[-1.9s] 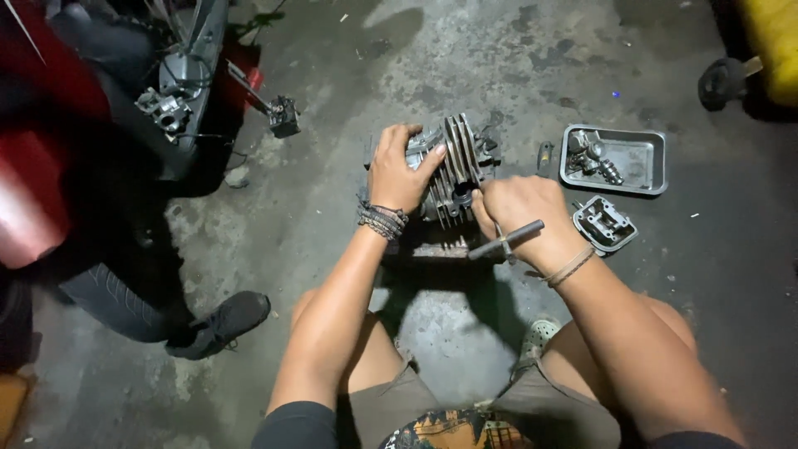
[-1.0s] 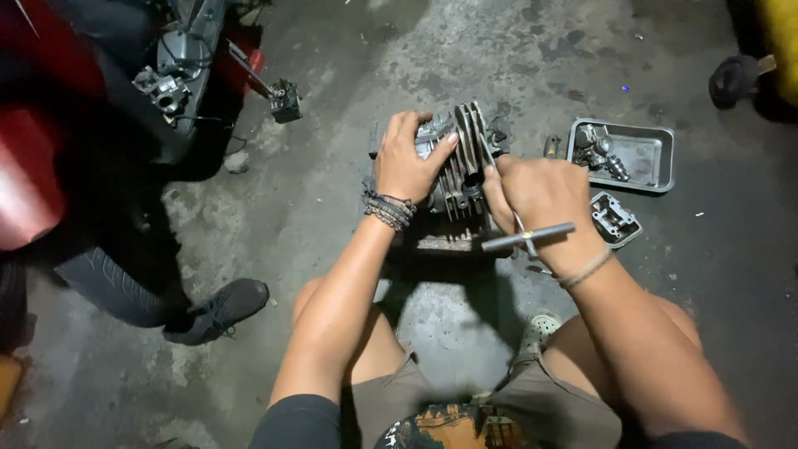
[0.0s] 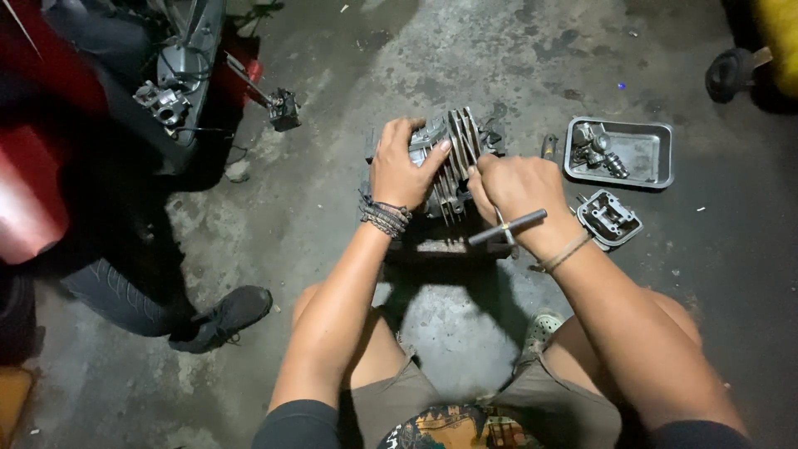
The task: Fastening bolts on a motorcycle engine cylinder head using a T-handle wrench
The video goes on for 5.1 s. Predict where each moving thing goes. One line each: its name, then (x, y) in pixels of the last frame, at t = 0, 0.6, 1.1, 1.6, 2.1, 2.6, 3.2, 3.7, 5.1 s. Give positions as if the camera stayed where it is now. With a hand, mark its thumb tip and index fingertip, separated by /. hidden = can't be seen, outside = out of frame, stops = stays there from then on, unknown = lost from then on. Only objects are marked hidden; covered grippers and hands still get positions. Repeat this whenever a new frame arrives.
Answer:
metal T-handle wrench: (503, 222) (495, 222) (492, 230) (488, 233) (489, 233) (492, 234) (498, 228) (493, 228) (497, 245)
right hand: (482, 170)/(496, 186) (479, 168)/(493, 180) (477, 175)/(493, 187) (474, 179)/(489, 192) (475, 178)/(490, 190) (478, 180)/(491, 191) (481, 177)/(492, 187) (475, 171)/(489, 184) (483, 200)/(499, 217)

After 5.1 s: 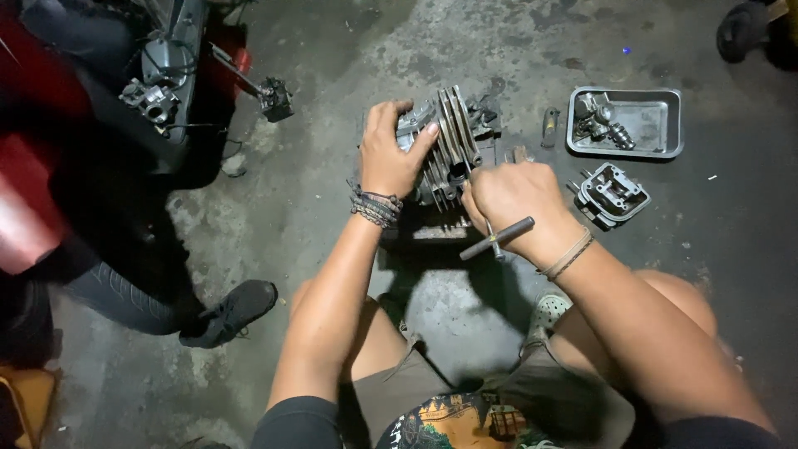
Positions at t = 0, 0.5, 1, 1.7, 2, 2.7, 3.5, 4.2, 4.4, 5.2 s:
metal T-handle wrench: (491, 232) (493, 245) (495, 238) (510, 241) (507, 229) (506, 230) (498, 216) (499, 229) (521, 232) (496, 225)
right hand: (474, 186)/(493, 203) (476, 198)/(494, 214) (484, 194)/(496, 209) (484, 197)/(506, 217) (478, 189)/(502, 206) (479, 190)/(507, 210) (473, 178)/(496, 199) (473, 181)/(496, 201) (482, 186)/(509, 204) (473, 171)/(494, 190)

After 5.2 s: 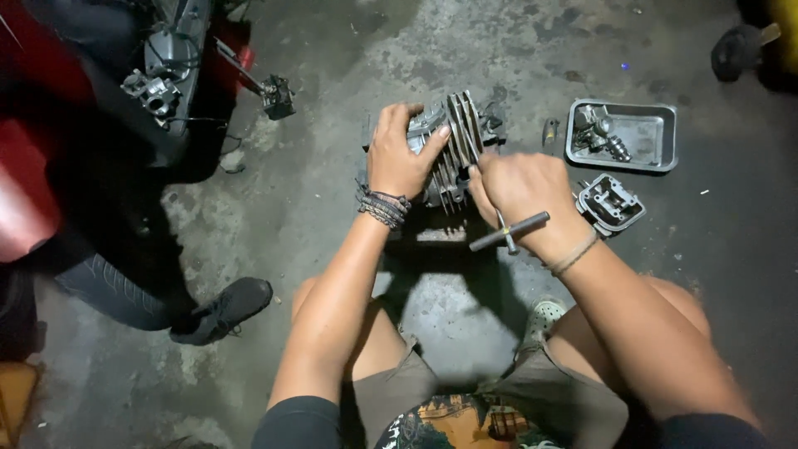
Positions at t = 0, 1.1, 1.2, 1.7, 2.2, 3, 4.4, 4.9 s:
metal T-handle wrench: (503, 224) (506, 225) (503, 220) (493, 230) (481, 234) (498, 222) (491, 226) (486, 222)
right hand: (481, 169)/(500, 189) (486, 182)/(506, 197) (479, 167)/(499, 185) (475, 176)/(492, 191) (469, 181)/(485, 192) (482, 176)/(499, 194) (477, 180)/(495, 197) (469, 167)/(485, 183)

